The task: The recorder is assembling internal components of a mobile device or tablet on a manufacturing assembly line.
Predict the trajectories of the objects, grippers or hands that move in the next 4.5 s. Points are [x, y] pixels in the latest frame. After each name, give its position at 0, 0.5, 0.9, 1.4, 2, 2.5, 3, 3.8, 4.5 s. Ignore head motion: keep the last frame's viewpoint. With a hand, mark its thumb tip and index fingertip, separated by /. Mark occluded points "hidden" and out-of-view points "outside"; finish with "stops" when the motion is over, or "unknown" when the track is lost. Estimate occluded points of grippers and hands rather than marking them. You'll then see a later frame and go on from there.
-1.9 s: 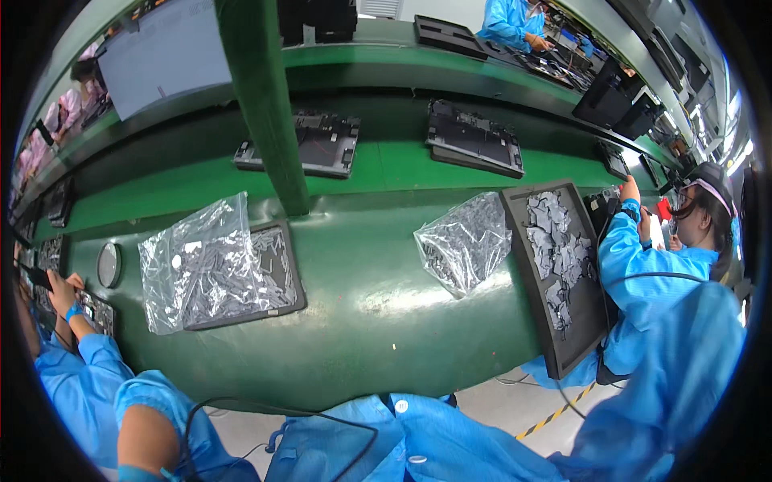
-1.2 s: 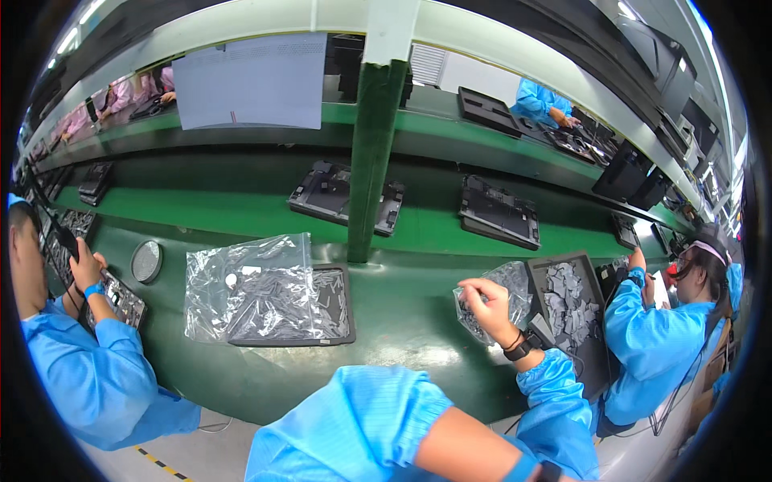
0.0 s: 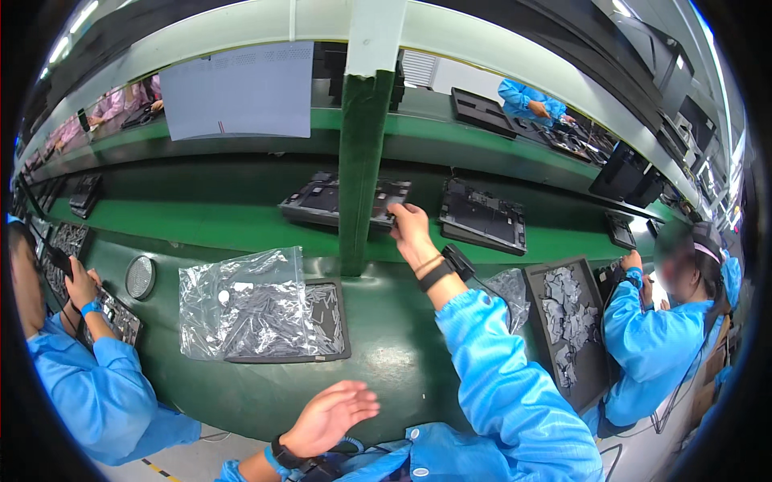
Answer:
open gray tablet chassis: [341, 201] [466, 339] [428, 358] [427, 351] hidden hidden hidden hidden hidden
open gray tablet chassis: [484, 213] [484, 213] [484, 213] [471, 205] [445, 342] [408, 365] [410, 353] stops
left hand: [354, 390]/[372, 385] [405, 330]/[405, 316] [378, 354]/[379, 344] [373, 385]/[360, 348] [394, 364]/[396, 340] [350, 356]/[358, 350] [316, 333]/[317, 327] [419, 332]/[428, 302] [320, 332]/[322, 322]
right hand: [388, 207]/[394, 204] [454, 378]/[470, 352] [511, 264]/[506, 266] [505, 222]/[505, 223] [458, 415]/[487, 383] [464, 375]/[470, 350] [463, 333]/[463, 329] [462, 306]/[463, 298] [449, 295]/[448, 288]

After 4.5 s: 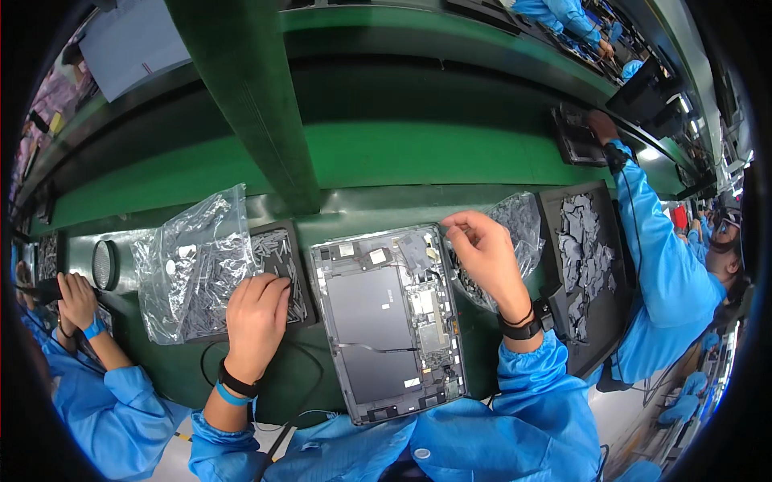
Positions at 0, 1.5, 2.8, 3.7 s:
left hand: [284, 294]/[284, 283] [278, 269]/[280, 254] [349, 271]/[348, 267] [369, 287]/[370, 282]
right hand: [448, 236]/[446, 224] [439, 238]/[440, 229] [443, 233]/[441, 223] [456, 260]/[455, 256]

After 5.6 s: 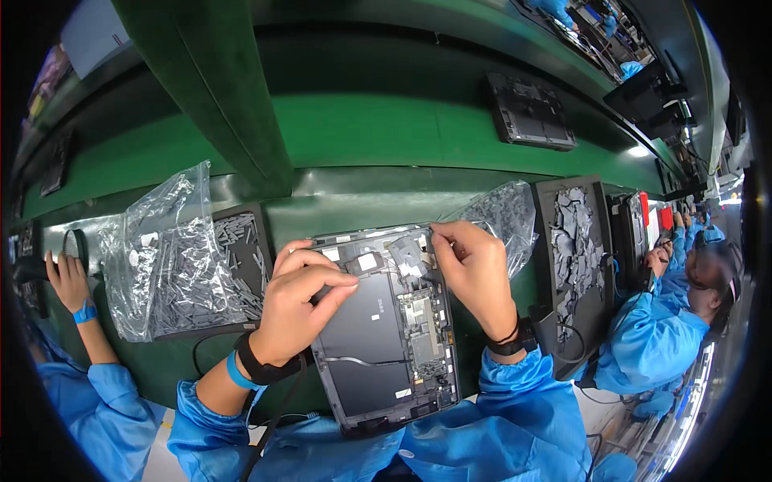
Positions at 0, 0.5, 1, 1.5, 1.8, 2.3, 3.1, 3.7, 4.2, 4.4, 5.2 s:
left hand: [351, 289]/[351, 282] [352, 288]/[352, 280] [350, 286]/[362, 266] [382, 281]/[403, 245] [391, 245]/[402, 226] [388, 239]/[385, 233] [394, 238]/[383, 236] [393, 238]/[379, 239] [384, 242]/[379, 241] [388, 239]/[380, 240] [383, 244]/[381, 237]
right hand: [437, 240]/[439, 228] [434, 240]/[439, 236] [438, 256]/[438, 245] [414, 282]/[418, 273] [440, 242]/[447, 235] [431, 244]/[434, 236] [427, 240]/[429, 234] [427, 244]/[433, 242] [426, 244]/[432, 242] [425, 244]/[432, 244] [431, 283]/[420, 265]

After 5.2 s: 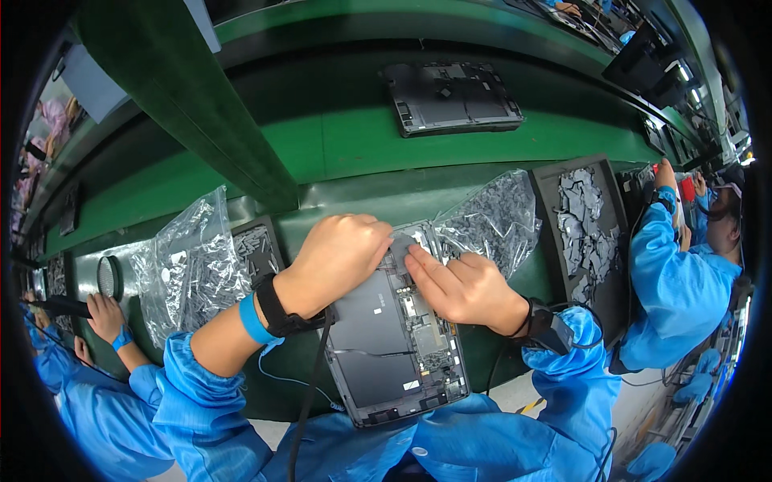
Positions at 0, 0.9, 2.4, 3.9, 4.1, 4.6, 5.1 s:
open gray tablet chassis: [392, 325] [392, 325] [413, 297] [511, 113] stops
open gray tablet chassis: [452, 96] [452, 96] [452, 96] [452, 96] [452, 96] [452, 96] [355, 99]
left hand: [383, 243]/[382, 237] [389, 236]/[380, 236] [306, 373]/[300, 337] unknown
right hand: [432, 276]/[418, 259] [435, 278]/[421, 256] [491, 294]/[489, 255] [228, 371]/[197, 350] [339, 390]/[333, 380] [417, 143]/[403, 123] [403, 97]/[419, 90]

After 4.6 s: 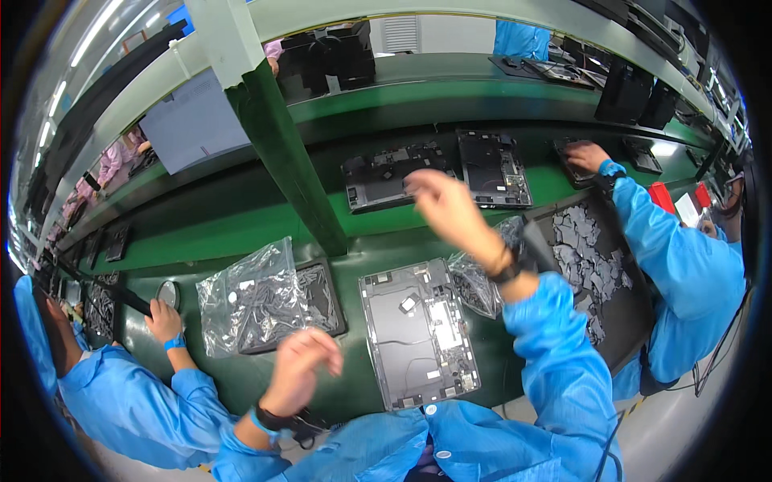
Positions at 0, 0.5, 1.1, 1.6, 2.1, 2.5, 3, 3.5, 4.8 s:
open gray tablet chassis: [396, 176] [388, 177] [434, 264] [405, 358] [411, 356] [418, 358] stops
left hand: [325, 343]/[330, 346] [362, 331]/[360, 314] [376, 302]/[383, 283] [351, 343]/[362, 334] [364, 341]/[357, 330] [334, 334]/[333, 328] [343, 343]/[345, 335] [347, 330]/[344, 327] [397, 308]/[399, 293]
right hand: [423, 200]/[414, 187] [425, 173]/[438, 167] [477, 316]/[492, 288] [482, 296]/[481, 293] [468, 296]/[468, 292] [455, 277]/[456, 274] [449, 280]/[450, 274] [452, 278]/[453, 267] [455, 319]/[442, 302]

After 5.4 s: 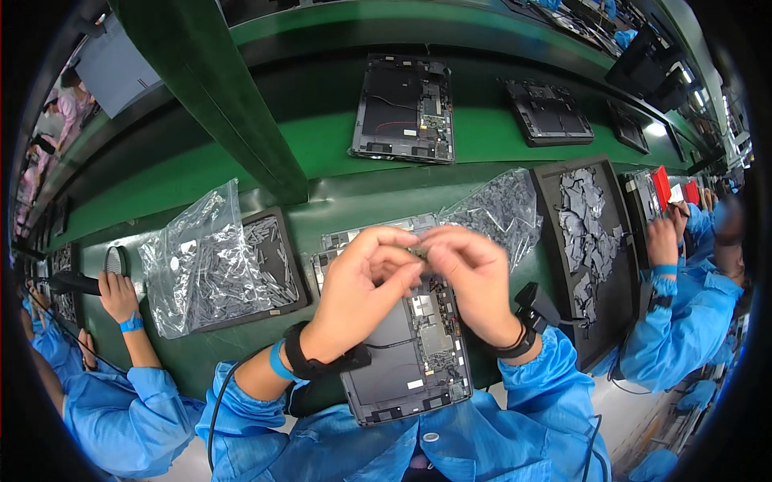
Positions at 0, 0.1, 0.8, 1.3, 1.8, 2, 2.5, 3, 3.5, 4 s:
left hand: [413, 265]/[409, 238] [400, 247]/[402, 232] [398, 236]/[399, 232] [406, 238]/[398, 236] [400, 239]/[392, 241] [399, 240]/[393, 241] stops
right hand: [434, 249]/[426, 236] [449, 224]/[440, 215] [438, 245]/[435, 237] [434, 235]/[435, 230] [430, 240]/[436, 239] [430, 242]/[433, 239] [443, 306]/[427, 277] [453, 288]/[439, 268] [443, 278]/[429, 260] [445, 276]/[428, 260]

